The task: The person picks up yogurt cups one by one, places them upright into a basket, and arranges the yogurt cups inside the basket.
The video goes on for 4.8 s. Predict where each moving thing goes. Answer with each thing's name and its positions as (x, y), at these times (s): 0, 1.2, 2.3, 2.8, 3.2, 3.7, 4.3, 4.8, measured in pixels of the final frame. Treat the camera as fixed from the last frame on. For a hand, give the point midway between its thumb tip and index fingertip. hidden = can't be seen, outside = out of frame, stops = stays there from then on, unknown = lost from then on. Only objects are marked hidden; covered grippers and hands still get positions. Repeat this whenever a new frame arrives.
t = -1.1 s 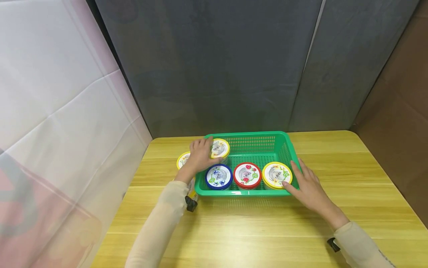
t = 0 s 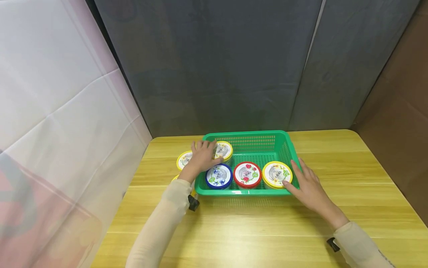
left hand: (210, 149) (211, 151) (210, 152) (208, 152) (208, 153) (196, 152) (180, 167) (177, 178)

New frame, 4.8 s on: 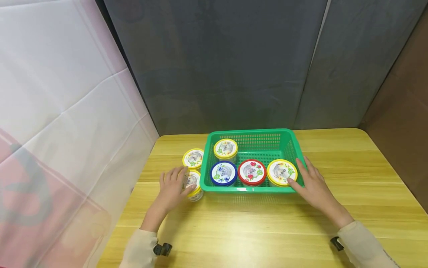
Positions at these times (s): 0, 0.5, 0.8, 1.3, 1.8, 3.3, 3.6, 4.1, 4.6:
yogurt cup with yellow lid: (192, 185) (192, 185) (192, 185) (189, 185) (184, 183) (184, 160) (191, 153) (210, 143) (228, 139)
left hand: (183, 175) (182, 181) (181, 182) (179, 183) (174, 181) (174, 158) (181, 151) (200, 141) (218, 136)

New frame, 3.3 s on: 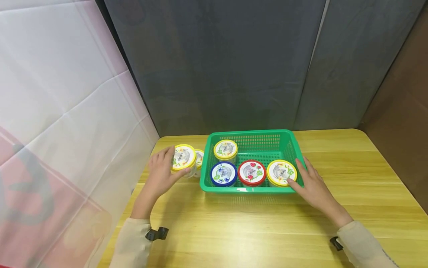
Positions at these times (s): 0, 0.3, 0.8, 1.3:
yogurt cup with yellow lid: (184, 160) (191, 154) (210, 144) (228, 140)
left hand: (174, 158) (182, 152) (200, 141) (218, 137)

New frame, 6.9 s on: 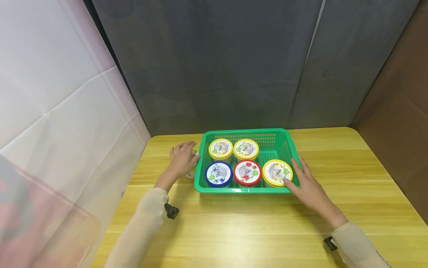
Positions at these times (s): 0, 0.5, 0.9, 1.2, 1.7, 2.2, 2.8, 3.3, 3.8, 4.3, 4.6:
yogurt cup with yellow lid: (191, 162) (191, 162) (191, 162) (191, 162) (189, 161) (187, 158) (184, 153) (183, 146) (187, 140) (199, 133) (210, 131)
left hand: (189, 149) (183, 153) (181, 154) (181, 156) (182, 158) (180, 154) (176, 150) (175, 142) (179, 135) (190, 129) (202, 127)

